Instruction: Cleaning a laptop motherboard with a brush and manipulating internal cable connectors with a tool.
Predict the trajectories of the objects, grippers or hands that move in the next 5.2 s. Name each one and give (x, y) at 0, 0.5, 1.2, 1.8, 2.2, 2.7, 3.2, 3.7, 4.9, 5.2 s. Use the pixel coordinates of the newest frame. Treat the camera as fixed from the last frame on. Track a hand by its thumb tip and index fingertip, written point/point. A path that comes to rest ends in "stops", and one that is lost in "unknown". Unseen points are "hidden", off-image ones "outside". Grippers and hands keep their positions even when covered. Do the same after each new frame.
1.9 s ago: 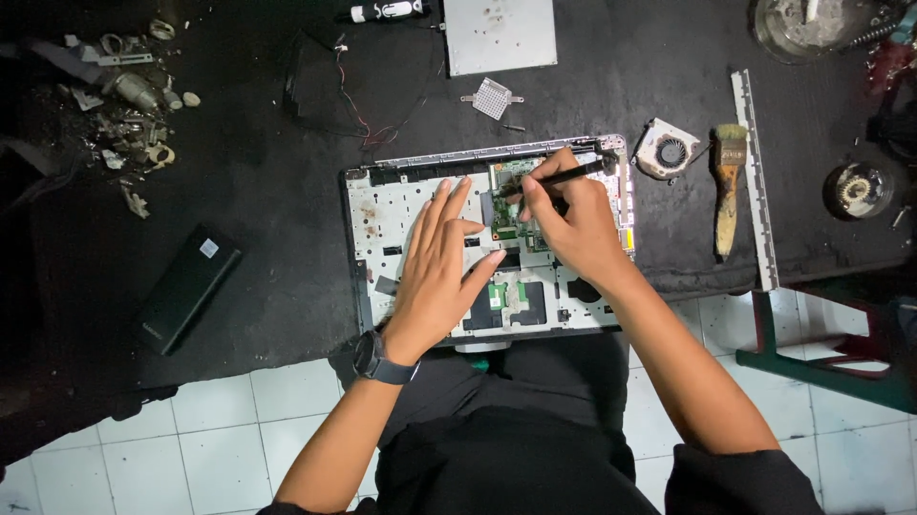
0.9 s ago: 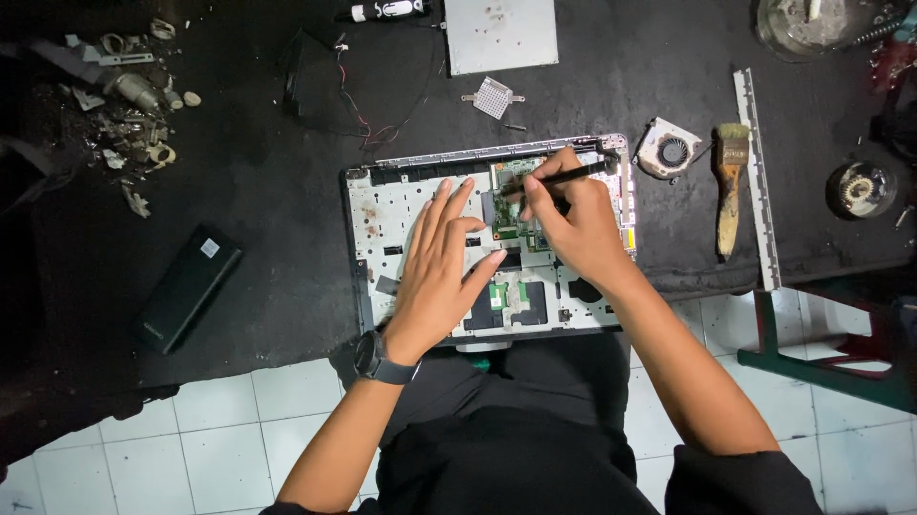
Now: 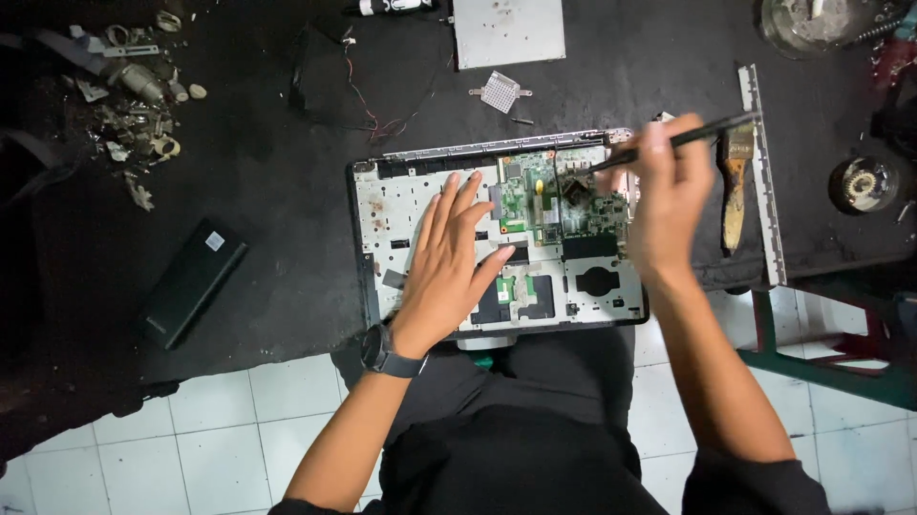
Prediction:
black precision screwdriver: (668, 143) (653, 318) (753, 311) (672, 309) (747, 311) (692, 312) (714, 327) (696, 345) (700, 333) (673, 262)
small silver heatsink: (500, 92) (500, 92) (500, 92) (500, 92) (500, 92) (500, 92) (500, 92) (503, 96) (573, 191) (579, 196)
left hand: (514, 251)/(495, 216) (513, 248)/(506, 202) (517, 247)/(508, 202) (518, 249)/(508, 202) (516, 249)/(508, 201) (456, 215)/(469, 190) (485, 153)/(492, 124) (500, 97)/(516, 69) (586, 192)/(585, 178) (578, 227)/(571, 182)
right hand: (660, 127)/(638, 146) (641, 310)/(628, 332) (764, 298)/(726, 311) (679, 296)/(660, 311) (766, 297)/(727, 302) (707, 294)/(690, 312) (739, 310)/(706, 321) (696, 331)/(678, 344) (693, 318)/(682, 340) (657, 254)/(648, 246)

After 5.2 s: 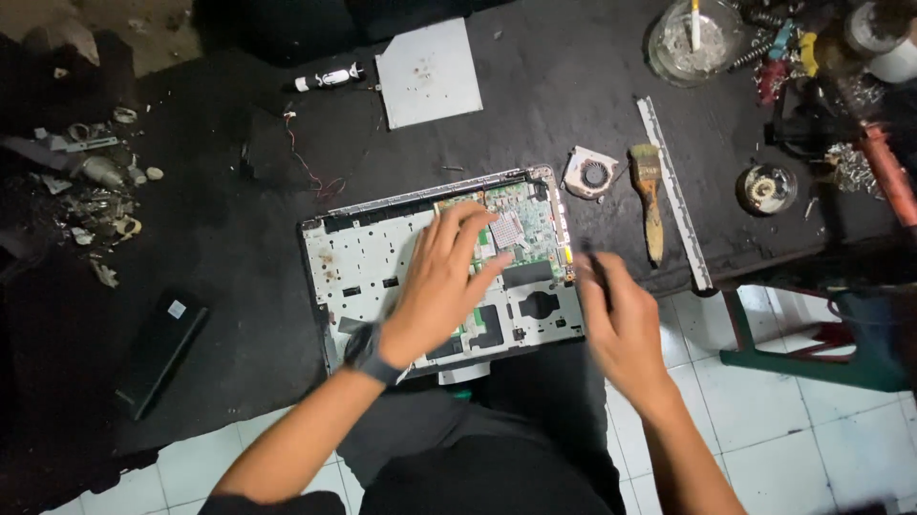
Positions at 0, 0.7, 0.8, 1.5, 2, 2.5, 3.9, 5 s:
black precision screwdriver: (600, 280) (539, 239) (539, 239) (541, 235) (542, 234) (541, 233) (484, 92) (558, 268)
left hand: (506, 259)/(495, 219) (515, 294)/(494, 233) (515, 294)/(494, 233) (513, 292)/(495, 235) (513, 292)/(496, 236) (512, 291)/(494, 234) (507, 297)/(487, 235) (487, 273)/(487, 247)
right hand: (584, 275)/(578, 268) (533, 243)/(524, 223) (532, 243)/(523, 223) (537, 238)/(525, 220) (536, 237)/(525, 220) (535, 234)/(523, 219) (474, 92)/(467, 88) (553, 264)/(544, 259)

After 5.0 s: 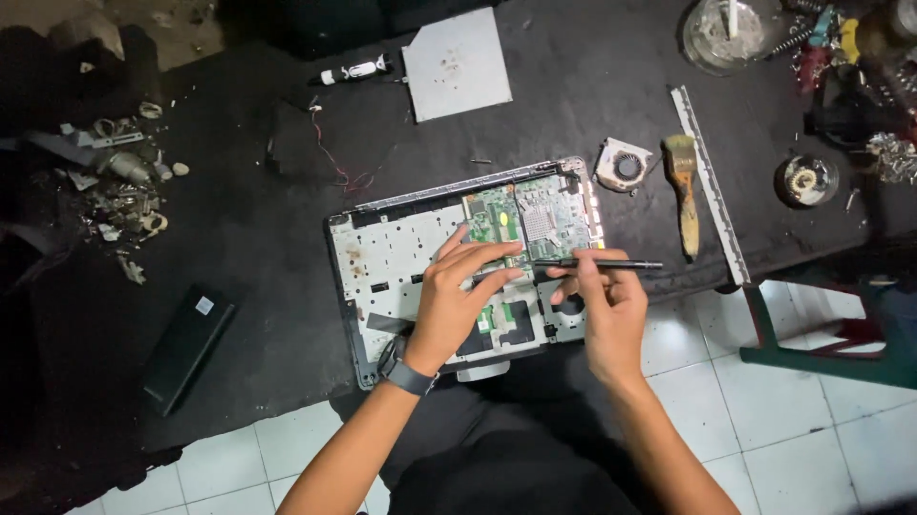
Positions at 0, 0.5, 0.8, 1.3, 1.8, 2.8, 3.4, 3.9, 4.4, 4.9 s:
black precision screwdriver: (592, 263) (592, 267) (590, 273) (580, 294) (580, 284) (616, 232) (603, 234) (587, 241) (586, 233) (583, 240)
left hand: (521, 269)/(521, 243) (518, 265)/(523, 256) (517, 267)/(523, 259) (517, 271)/(523, 263) (517, 274)/(527, 267) (535, 285)/(534, 270) (548, 279)/(547, 224) stops
right hand: (588, 260)/(577, 254) (583, 267)/(573, 261) (575, 272)/(568, 265) (556, 281)/(558, 272) (547, 280)/(629, 263) (593, 236)/(668, 206) (588, 242)/(644, 210) (577, 247)/(620, 217) (572, 239)/(613, 208) (566, 246)/(606, 220)

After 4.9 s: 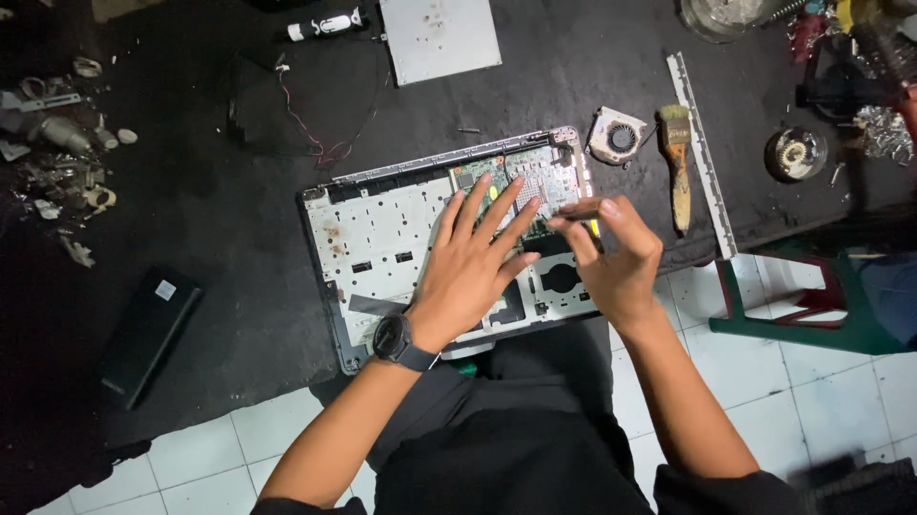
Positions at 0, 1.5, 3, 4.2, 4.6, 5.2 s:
black precision screwdriver: (579, 215) (647, 200) (665, 287) (590, 296) (638, 229) (614, 206)
left hand: (540, 257)/(541, 199) (436, 198)/(474, 151) (519, 260)/(533, 252) (515, 276)/(526, 260) (534, 256)/(527, 199) (535, 258)/(547, 200)
right hand: (559, 221)/(606, 193) (644, 197)/(711, 168) (633, 287)/(750, 284) (566, 307)/(664, 329) (599, 221)/(711, 234) (593, 209)/(662, 194)

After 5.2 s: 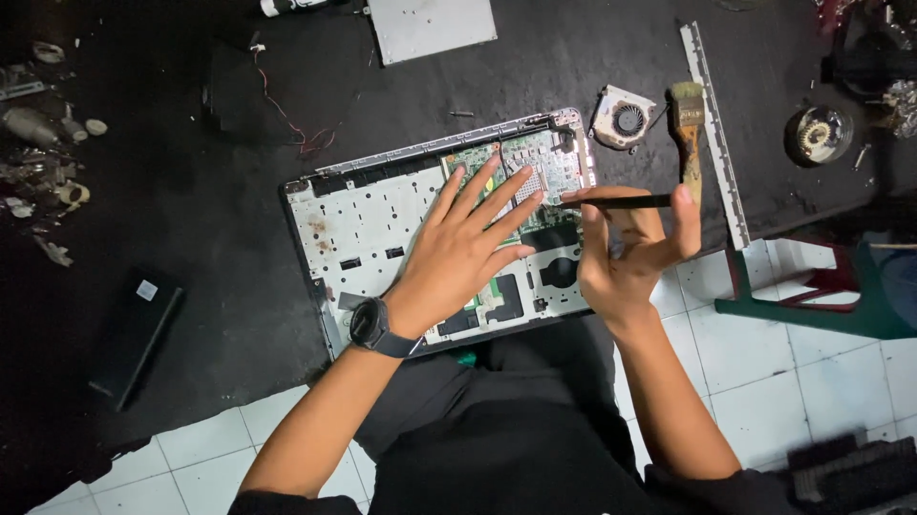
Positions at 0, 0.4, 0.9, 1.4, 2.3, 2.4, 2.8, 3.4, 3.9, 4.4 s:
black precision screwdriver: (616, 203) (590, 142) (560, 135) (556, 138) (571, 128) (582, 125) (598, 146) (568, 179) (548, 189) (566, 132)
left hand: (532, 253)/(545, 191) (532, 256)/(541, 197) (534, 250)/(542, 198) (532, 251)/(538, 202) (530, 253)/(525, 209) (527, 250)/(532, 204) (505, 212)/(495, 181) (501, 212)/(494, 207) (494, 206)/(493, 204) (531, 256)/(521, 212)
right hand: (594, 204)/(670, 193) (562, 146)/(647, 118) (541, 145)/(609, 96) (541, 150)/(603, 103) (550, 137)/(623, 92) (555, 130)/(641, 87) (574, 145)/(684, 103) (534, 187)/(631, 155) (520, 203)/(614, 150) (542, 147)/(618, 97)

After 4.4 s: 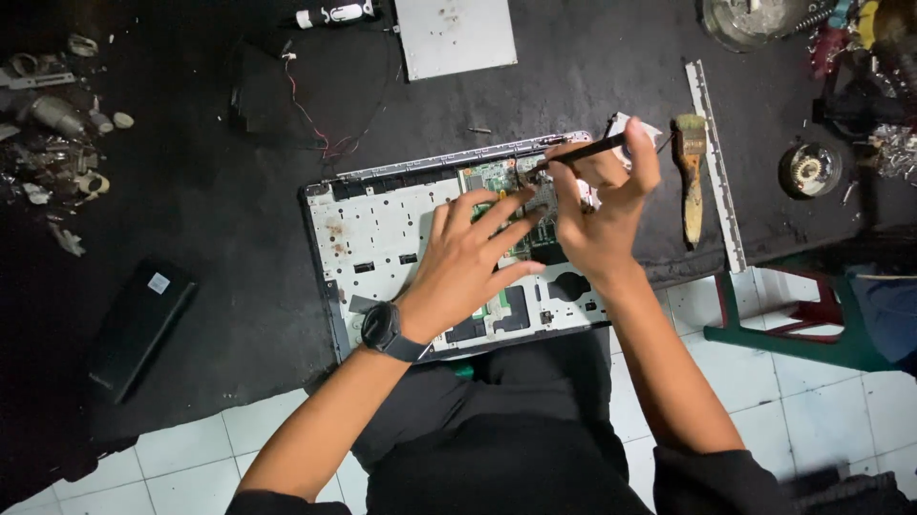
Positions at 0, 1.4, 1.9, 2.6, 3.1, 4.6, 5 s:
black precision screwdriver: (583, 152) (557, 162) (555, 163) (551, 163) (544, 159) (545, 168) (580, 148)
right hand: (558, 165)/(636, 121) (544, 176)/(589, 138) (535, 177)/(586, 137) (548, 177)/(576, 142) (531, 173)/(571, 131) (543, 173)/(567, 138) (553, 163)/(627, 110)

